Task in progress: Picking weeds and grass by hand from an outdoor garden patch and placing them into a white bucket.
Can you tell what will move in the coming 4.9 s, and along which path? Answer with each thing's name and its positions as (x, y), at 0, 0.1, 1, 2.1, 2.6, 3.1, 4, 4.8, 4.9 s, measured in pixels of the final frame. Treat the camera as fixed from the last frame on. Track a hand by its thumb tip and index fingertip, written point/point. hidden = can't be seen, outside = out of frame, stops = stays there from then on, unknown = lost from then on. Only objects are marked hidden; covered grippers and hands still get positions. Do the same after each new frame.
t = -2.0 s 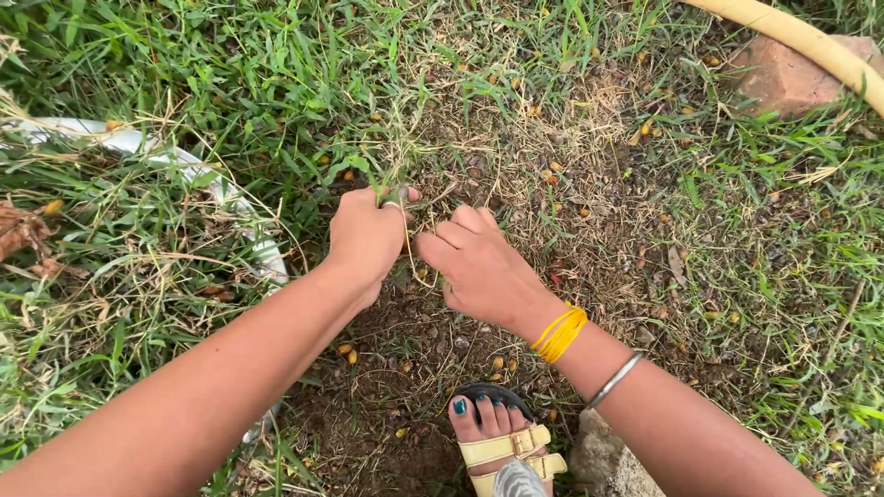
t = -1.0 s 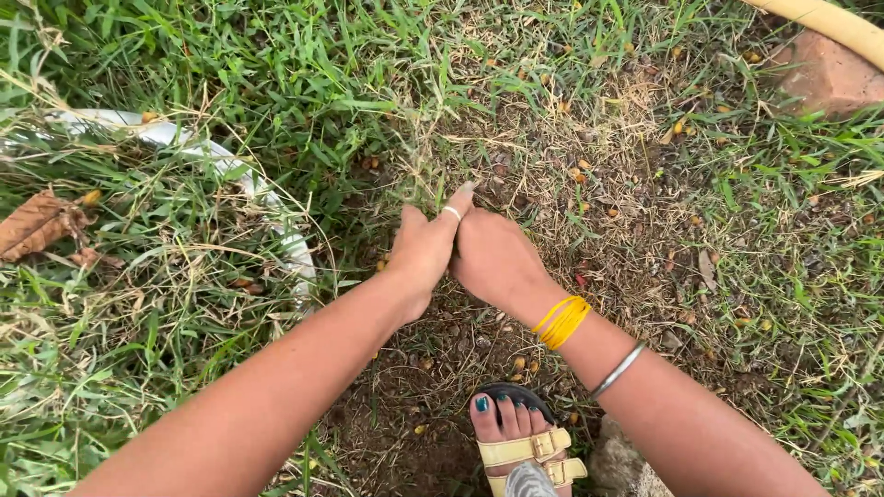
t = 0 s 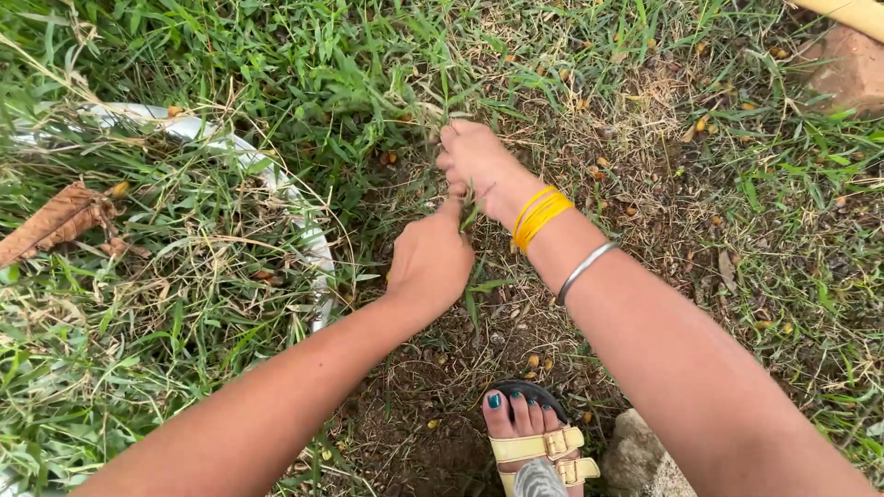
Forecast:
bunch of pulled grass and weeds: (463, 221) (479, 233) (434, 166) (419, 172) (397, 167) (420, 193) (384, 151) (400, 164) (401, 166)
left hand: (454, 240)/(458, 193) (463, 254)/(470, 228) (467, 222)/(476, 200) (434, 186)/(445, 199) (417, 175)/(430, 186) (460, 201)/(422, 221) (413, 174)/(430, 182) (425, 184)/(437, 192) (426, 184)/(439, 192)
right hand: (441, 132)/(435, 142) (459, 148)/(447, 160) (504, 209)/(520, 226) (417, 150)/(411, 138) (485, 146)/(486, 157) (480, 231)/(483, 235) (501, 157)/(505, 126) (498, 173)/(504, 166) (493, 181)/(500, 173)

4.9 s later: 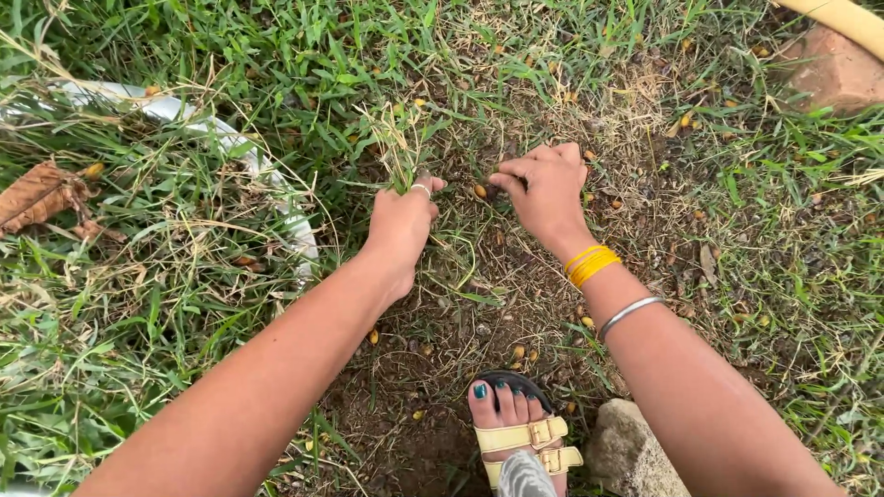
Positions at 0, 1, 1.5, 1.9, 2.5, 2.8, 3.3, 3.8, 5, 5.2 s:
left hand: (427, 183)/(440, 191) (414, 186)/(429, 197) (413, 182)/(424, 195) (412, 180)/(432, 191) (435, 203)/(439, 217) (426, 196)/(444, 203) (441, 180)/(429, 201) (440, 177)/(431, 197) (437, 173)/(421, 192) (441, 165)/(410, 194)
right hand: (495, 179)/(502, 171) (446, 117)/(450, 92) (484, 114)/(498, 119) (466, 178)/(460, 169) (431, 269)/(439, 249) (505, 142)/(502, 133) (497, 107)/(504, 89) (496, 84)/(501, 80) (469, 202)/(467, 202) (455, 196)/(452, 179)

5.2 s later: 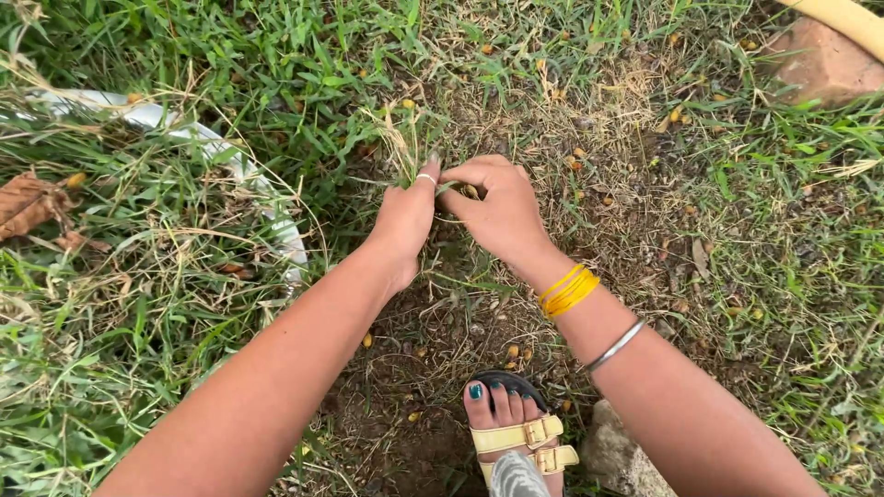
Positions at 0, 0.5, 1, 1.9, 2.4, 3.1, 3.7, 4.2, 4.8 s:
bunch of pulled grass and weeds: (405, 155) (396, 161) (395, 162) (405, 165) (405, 167) (386, 158) (452, 169) (460, 169) (445, 171)
left hand: (432, 164)/(404, 193) (428, 176)/(407, 196) (425, 177)/(434, 202) (433, 184)/(431, 199) (436, 185)/(443, 203) (416, 182)/(422, 193) (476, 192)/(466, 213) (480, 192)/(485, 206) (467, 198)/(466, 214)
right hand: (446, 195)/(443, 177) (528, 48)/(509, 35) outside (531, 171)/(502, 155) (539, 103)/(535, 111) (493, 182)/(494, 166) (563, 201)/(565, 188) (586, 154)/(592, 158) (584, 172)/(579, 154)

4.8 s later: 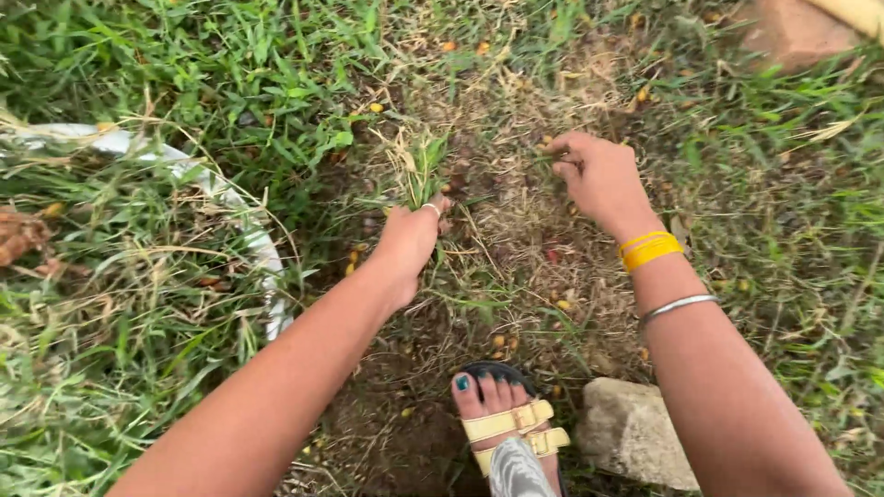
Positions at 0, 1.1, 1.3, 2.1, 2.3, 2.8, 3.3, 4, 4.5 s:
bunch of pulled grass and weeds: (418, 177) (419, 190) (418, 191) (421, 190) (416, 192) (421, 198) (428, 198) (476, 187) (439, 181)
left hand: (443, 202)/(444, 218) (443, 212)/(453, 226) (442, 213)/(450, 228) (448, 216)/(437, 229) (441, 218)/(441, 229) (443, 220)/(447, 235) (451, 226)/(454, 238) (521, 202)/(510, 212) (461, 195)/(469, 213)
right hand: (557, 168)/(551, 151) (550, 167)/(519, 157) (548, 163)/(523, 154) (548, 171)/(520, 155) (547, 183)/(535, 170) (540, 196)/(551, 176) (690, 187)/(701, 183) (494, 238)/(489, 230) (622, 181)/(624, 177)

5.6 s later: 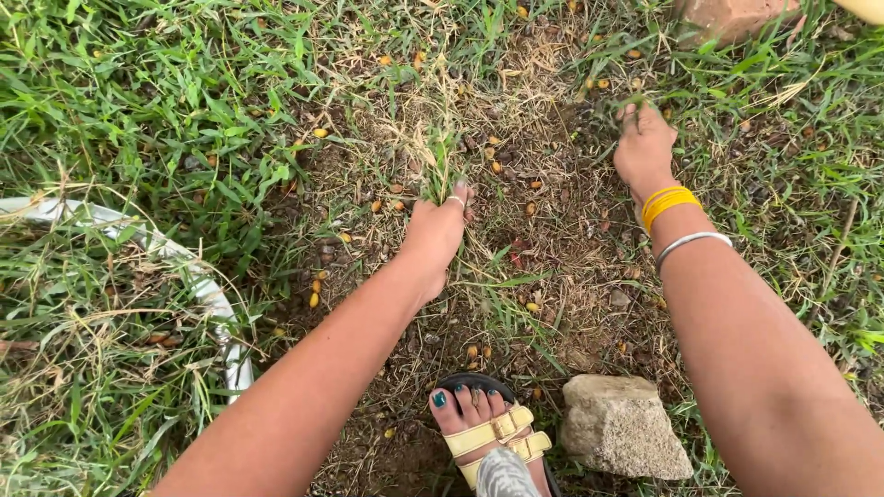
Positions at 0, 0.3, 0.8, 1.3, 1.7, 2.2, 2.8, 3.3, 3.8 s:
bunch of pulled grass and weeds: (439, 170) (433, 168) (175, 218) outside hidden hidden hidden hidden hidden
left hand: (459, 185)/(464, 213) (456, 184)/(463, 219) (225, 268)/(242, 257) outside outside outside outside outside outside
right hand: (632, 108)/(625, 115) (632, 147)/(631, 155) (214, 292)/(195, 279) outside outside outside outside outside outside

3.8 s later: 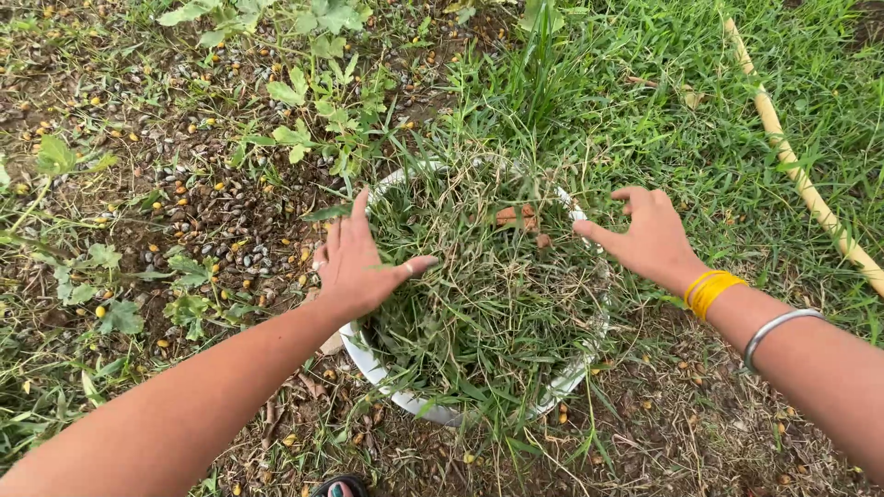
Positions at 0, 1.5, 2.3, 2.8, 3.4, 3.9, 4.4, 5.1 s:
left hand: (434, 264)/(361, 188) (477, 283)/(499, 203) (419, 262)/(427, 200) (476, 271)/(476, 193) (481, 314)/(468, 222) (485, 326)/(469, 235) stops
right hand: (582, 233)/(607, 199) (519, 214)/(516, 195) (501, 226)/(466, 192) (504, 254)/(455, 228) (515, 288)/(487, 232) (497, 351)/(479, 250) stops

